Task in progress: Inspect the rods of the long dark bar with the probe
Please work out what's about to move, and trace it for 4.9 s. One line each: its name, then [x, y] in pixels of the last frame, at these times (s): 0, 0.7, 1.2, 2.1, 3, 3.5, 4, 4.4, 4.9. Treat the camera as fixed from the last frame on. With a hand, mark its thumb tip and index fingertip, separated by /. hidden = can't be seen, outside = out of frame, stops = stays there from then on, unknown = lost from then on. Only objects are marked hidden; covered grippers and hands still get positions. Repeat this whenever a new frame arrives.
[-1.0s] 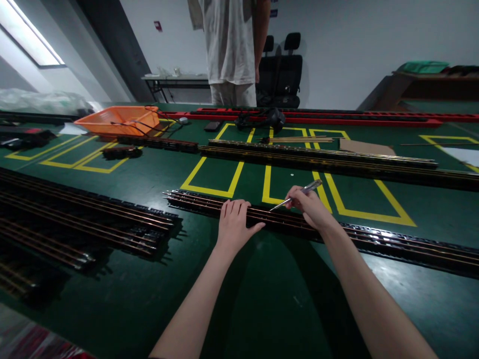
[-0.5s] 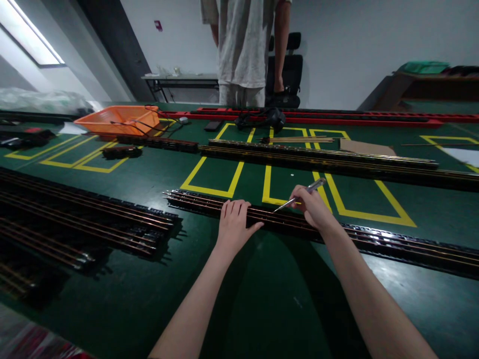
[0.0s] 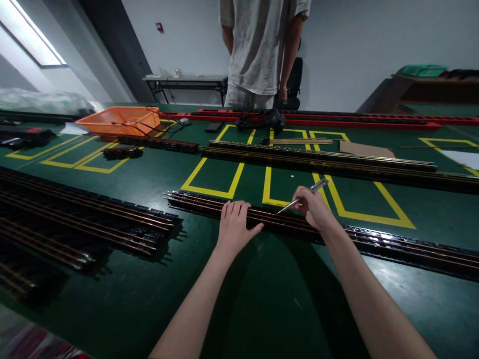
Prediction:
left hand: [261, 223]/[251, 208] [250, 218]/[251, 206] [256, 222]/[254, 208] [265, 223]/[253, 208] [264, 222]/[253, 209] [255, 219]/[253, 208] [254, 220]/[256, 208] [250, 218]/[254, 205] [257, 221]/[254, 208]
right hand: [294, 194]/[299, 200] [282, 195]/[286, 203] [284, 195]/[286, 202] [286, 193]/[288, 201] [288, 193]/[290, 200] [288, 194]/[290, 201] [286, 194]/[289, 202] [283, 194]/[287, 202] [288, 193]/[291, 201]

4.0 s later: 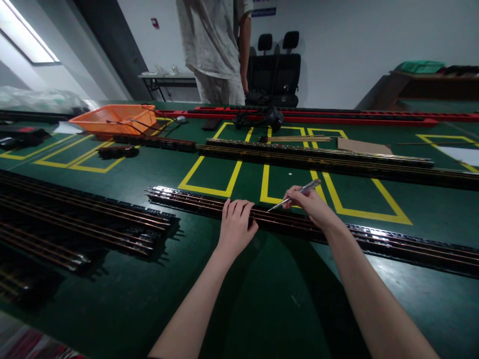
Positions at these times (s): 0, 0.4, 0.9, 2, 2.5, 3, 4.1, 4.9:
silver pen-shaped probe: [295, 196] [291, 196] [295, 195] [294, 196] [299, 202] [304, 204] [309, 201] [309, 201]
left hand: [252, 219]/[253, 206] [247, 216]/[252, 204] [255, 219]/[252, 207] [264, 222]/[255, 209] [273, 229]/[259, 211] [274, 226]/[260, 210] [273, 225]/[262, 210] [275, 226]/[265, 210]
right hand: [284, 191]/[286, 200] [281, 191]/[284, 199] [285, 191]/[288, 198] [282, 193]/[286, 202] [288, 200]/[289, 208] [294, 199]/[294, 208] [298, 198]/[300, 206] [297, 197]/[301, 205]

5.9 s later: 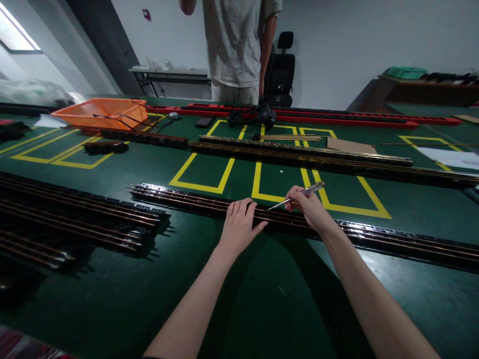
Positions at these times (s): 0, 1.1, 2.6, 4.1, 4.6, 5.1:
left hand: [264, 221]/[257, 206] [255, 218]/[258, 208] stops

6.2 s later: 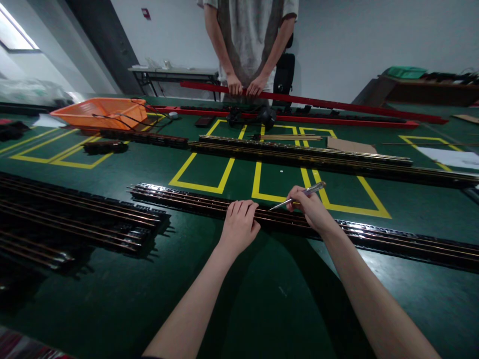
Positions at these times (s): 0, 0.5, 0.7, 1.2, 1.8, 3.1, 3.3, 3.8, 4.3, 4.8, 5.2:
silver pen-shaped probe: [298, 196] [301, 196] [301, 196] [299, 197] [307, 195] [302, 196] [302, 196] [299, 196] [303, 197] [307, 195] [308, 195]
left hand: [254, 218]/[258, 208] [254, 217]/[258, 208] [254, 217]/[258, 208] [249, 215]/[258, 206] [263, 220]/[258, 207] [256, 218]/[260, 207] [256, 218]/[261, 208] [254, 219]/[262, 207] [257, 220]/[262, 207] [266, 222]/[261, 208] [265, 220]/[261, 209]
right hand: [288, 194]/[291, 201] [291, 192]/[295, 199] [290, 192]/[294, 200] [288, 194]/[290, 201] [296, 191]/[301, 199] [293, 194]/[295, 200] [293, 193]/[295, 200] [289, 192]/[292, 200] [293, 192]/[295, 199] [298, 191]/[302, 198] [298, 191]/[300, 199]

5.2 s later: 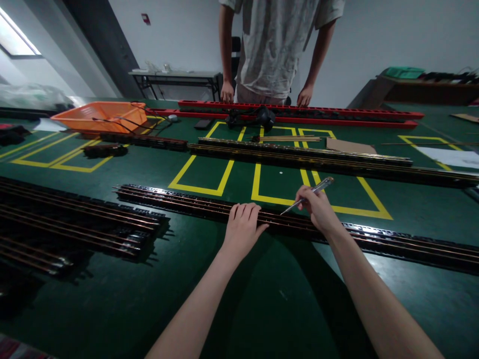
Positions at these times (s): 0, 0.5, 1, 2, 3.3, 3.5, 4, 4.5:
silver pen-shaped probe: [307, 196] [298, 198] [301, 198] [297, 199] [301, 197] stops
left hand: [265, 222]/[260, 211] [254, 219]/[256, 207] [257, 221]/[259, 209] [266, 221]/[256, 209] [260, 220]/[259, 209] [260, 220]/[260, 210] [264, 223]/[262, 211] [272, 226]/[261, 211]
right hand: [297, 192]/[300, 200] [285, 194]/[288, 203] [291, 195]/[294, 203] [284, 195]/[288, 203] [291, 194]/[292, 201] [291, 194]/[292, 202] [293, 194]/[295, 201] [293, 193]/[297, 201]

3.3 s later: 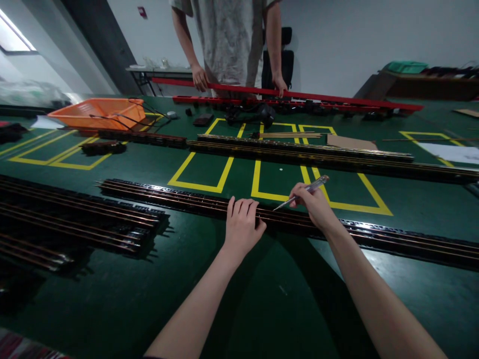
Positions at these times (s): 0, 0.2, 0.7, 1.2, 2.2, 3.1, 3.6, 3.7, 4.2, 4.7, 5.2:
left hand: [260, 217]/[259, 206] [260, 217]/[260, 206] [264, 219]/[262, 208] [272, 223]/[262, 207] [271, 220]/[258, 209] [266, 218]/[258, 208] [266, 219]/[258, 208] [267, 219]/[259, 208] [266, 219]/[258, 208] [265, 219]/[261, 208] [261, 217]/[259, 205]

